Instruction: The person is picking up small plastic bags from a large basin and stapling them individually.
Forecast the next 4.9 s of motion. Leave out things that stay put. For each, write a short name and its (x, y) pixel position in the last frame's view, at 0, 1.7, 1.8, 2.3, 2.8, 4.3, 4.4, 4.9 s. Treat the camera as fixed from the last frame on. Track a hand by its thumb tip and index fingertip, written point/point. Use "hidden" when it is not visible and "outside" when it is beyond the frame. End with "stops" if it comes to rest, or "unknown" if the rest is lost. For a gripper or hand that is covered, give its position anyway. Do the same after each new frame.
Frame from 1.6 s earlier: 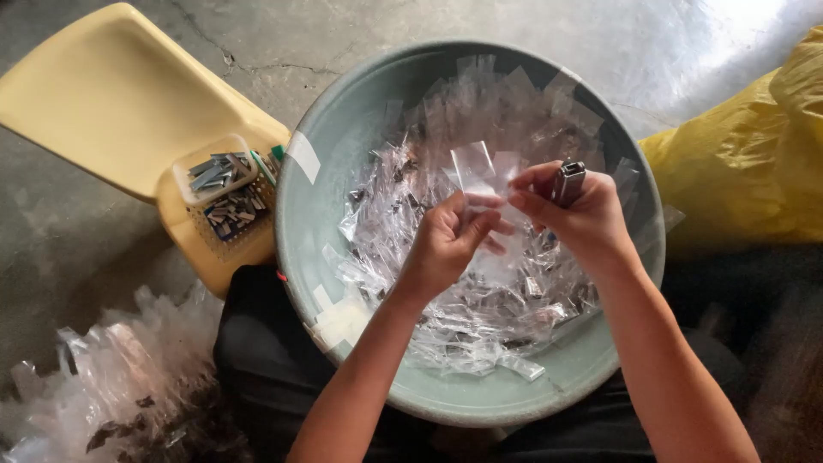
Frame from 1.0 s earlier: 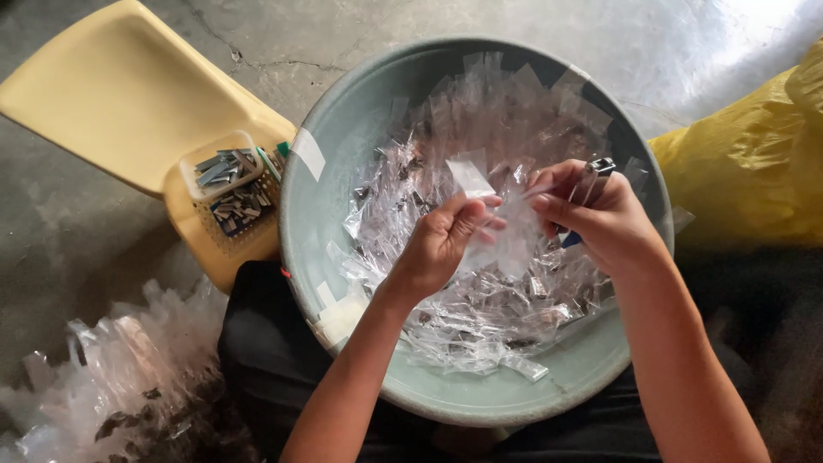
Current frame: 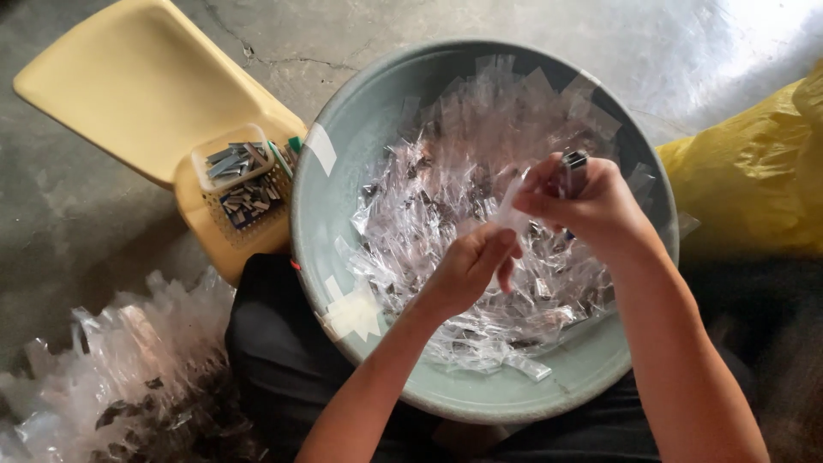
small blue and metal stapler: (572, 177) (512, 227) (503, 226) (590, 145) (623, 147) (607, 174) (615, 176) (654, 164)
bunch of small clear plastic bags: hidden hidden hidden hidden (518, 99) (529, 210) (533, 204) (570, 204)
right hand: (521, 208)/(532, 197) (500, 234)/(519, 229) (493, 231)/(512, 219) (568, 144)/(575, 156) (593, 136)/(593, 135) (543, 189)/(547, 173) (545, 194)/(550, 177) (587, 179)/(593, 168)

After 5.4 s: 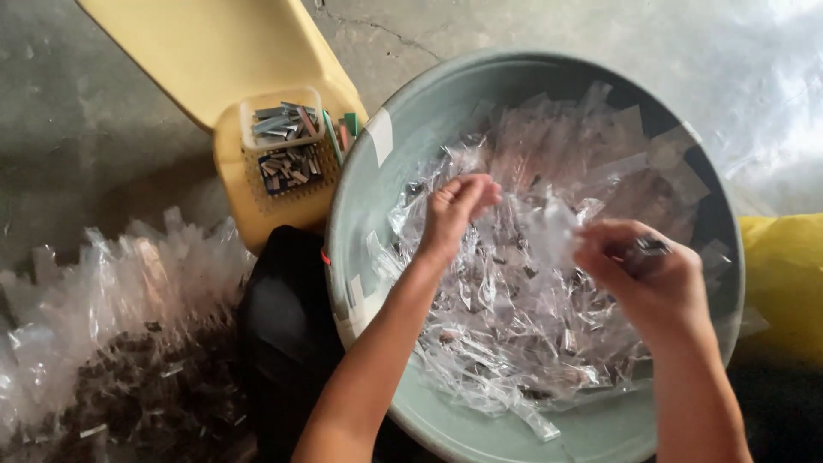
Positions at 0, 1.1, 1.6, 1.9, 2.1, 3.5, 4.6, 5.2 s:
small blue and metal stapler: (642, 253) (506, 242) hidden hidden hidden (698, 194) (706, 253) (708, 268)
bunch of small clear plastic bags: (553, 229) (462, 278) (84, 248) (127, 302) hidden hidden hidden hidden
bunch of small clear plastic bags: hidden hidden hidden hidden hidden (624, 189) (605, 245) (609, 296)
left hand: (479, 187)/(489, 187) (455, 308)/(464, 322) (118, 296)/(110, 296) (172, 326)/(140, 332) (166, 323)/(119, 334) (527, 162)/(522, 157) (593, 265)/(596, 262) (592, 283)/(605, 275)
right hand: (580, 260)/(589, 236) (493, 201)/(469, 239) unknown

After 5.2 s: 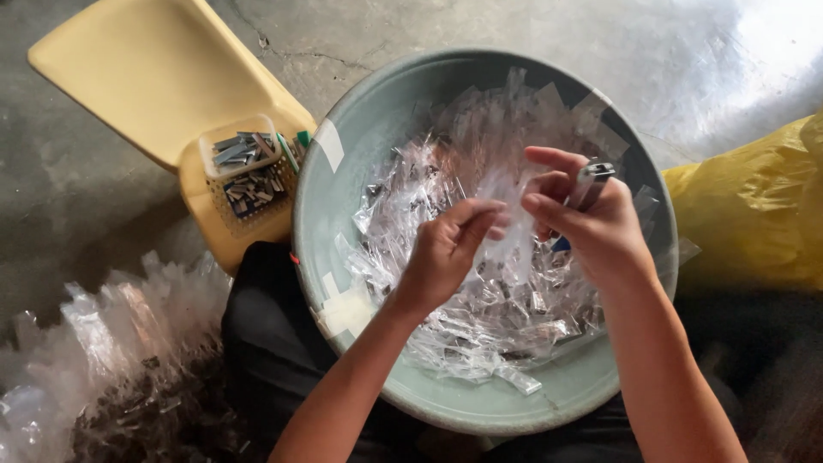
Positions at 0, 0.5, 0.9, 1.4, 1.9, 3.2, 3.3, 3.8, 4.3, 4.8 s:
small blue and metal stapler: (585, 192) (583, 223) (578, 228) (627, 234) (547, 228) (502, 200) (528, 196) (555, 236) (581, 275) (651, 276)
bunch of small clear plastic bags: (514, 231) (497, 249) (499, 254) (534, 240) (487, 265) (463, 274) (447, 284) (105, 336) hidden hidden
bunch of small clear plastic bags: hidden hidden hidden hidden hidden hidden hidden hidden (516, 264) (577, 259)
left hand: (494, 221)/(507, 215) (476, 245)/(496, 243) (509, 273)/(522, 235) (394, 248)/(387, 215) (439, 225)/(449, 222) (456, 311)/(459, 315) (400, 338)/(405, 337) (141, 376)/(109, 386) (327, 181)/(334, 177) (485, 182)/(476, 190)
right hand: (526, 204)/(532, 164) (527, 249)/(514, 187) (525, 244)/(523, 234) (578, 237)/(585, 224) (504, 245)/(500, 207) (482, 162)/(483, 208) (519, 149)/(516, 198) (505, 303)/(461, 292) (540, 269)/(540, 263) (599, 267)/(605, 263)

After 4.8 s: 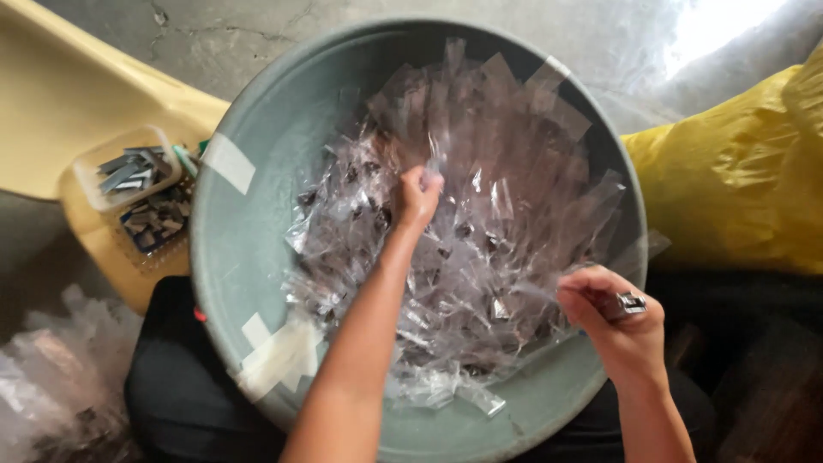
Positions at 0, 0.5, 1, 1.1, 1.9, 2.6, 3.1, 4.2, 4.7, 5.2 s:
small blue and metal stapler: (621, 306) (518, 253) (554, 218) (563, 219) (537, 266) (498, 257) (461, 258) hidden hidden (503, 276)
bunch of small clear plastic bags: (538, 286) (425, 227) (443, 250) (462, 237) (415, 313) (424, 311) (394, 302) (167, 303) (54, 398) hidden
left hand: (437, 178)/(429, 186) (416, 232)/(398, 214) (415, 304)/(410, 294) (395, 287)/(398, 283) (353, 286)/(375, 277) (388, 312)/(426, 304) (414, 331)/(439, 325) (186, 388)/(198, 375) (106, 418)/(94, 423) (164, 284)/(156, 260)
right hand: (563, 295)/(569, 290) (462, 260)/(463, 217) (510, 195)/(499, 181) (514, 199)/(513, 194) (461, 292)/(465, 271) (424, 293)/(428, 263) (397, 294)/(400, 274) unknown

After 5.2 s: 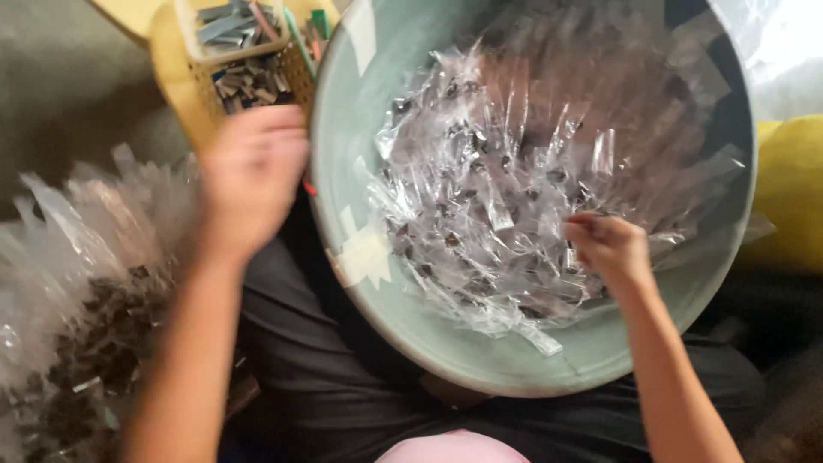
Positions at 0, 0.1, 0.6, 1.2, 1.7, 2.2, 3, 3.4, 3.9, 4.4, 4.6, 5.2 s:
small blue and metal stapler: (593, 229) (562, 223) (522, 238) (588, 209) (728, 175) (637, 195) (711, 150) outside (667, 205) (658, 203) (698, 191) (711, 211)
bunch of small clear plastic bags: hidden hidden (426, 155) (531, 154) (634, 154) (562, 184) (604, 170) (643, 164) (565, 231) (566, 233) (583, 207) (604, 213)
left hand: (286, 146)/(283, 118) (398, 144)/(382, 112) (430, 177)/(417, 180) (537, 185)/(525, 162) (454, 166)/(447, 172) (558, 191)/(536, 187) (553, 254)/(546, 247) (510, 198)/(517, 203) (548, 201)/(526, 183) (571, 241)/(568, 192) (555, 254)/(562, 233) (451, 142)/(455, 144)
right hand: (569, 230)/(571, 226) (537, 225)/(540, 222) (501, 245)/(505, 233) (581, 167)/(549, 175) (686, 141)/(694, 141) (573, 190)/(578, 168) (655, 130)/(648, 114) (756, 162)/(771, 159) (587, 211)/(603, 204) (576, 218)/(586, 200) (613, 194)/(633, 184) (630, 208)/(646, 194)

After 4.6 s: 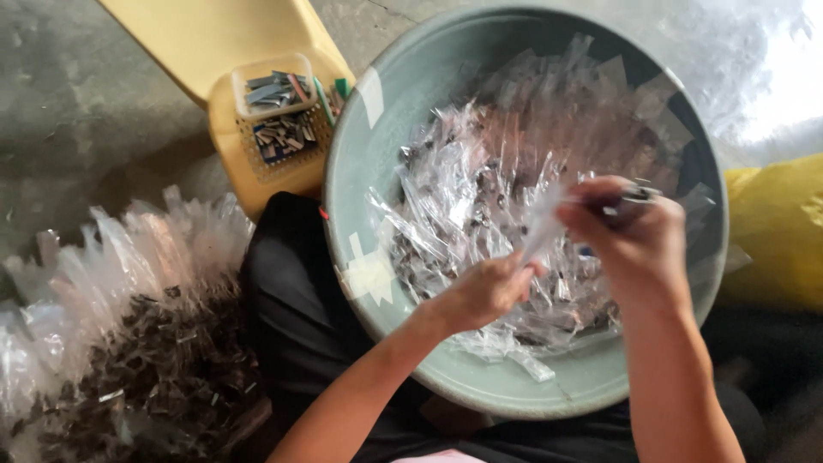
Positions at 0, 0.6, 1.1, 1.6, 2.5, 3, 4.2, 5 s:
small blue and metal stapler: (624, 208) (640, 227) (598, 208) (538, 216) (621, 208) hidden (595, 255) (629, 175)
bunch of small clear plastic bags: (541, 228) (556, 231) (509, 229) (488, 200) (306, 202) (107, 286) hidden hidden
left hand: (525, 271)/(532, 255) (439, 181)/(444, 182) (512, 241)/(515, 211) (491, 220)/(490, 248) (299, 290)/(307, 296) (159, 315)/(123, 326) (475, 190)/(470, 194) (507, 204)/(509, 195)
right hand: (558, 213)/(573, 204) (577, 226)/(588, 214) (525, 216)/(539, 206) (514, 189)/(503, 175) (633, 152)/(622, 171) unknown

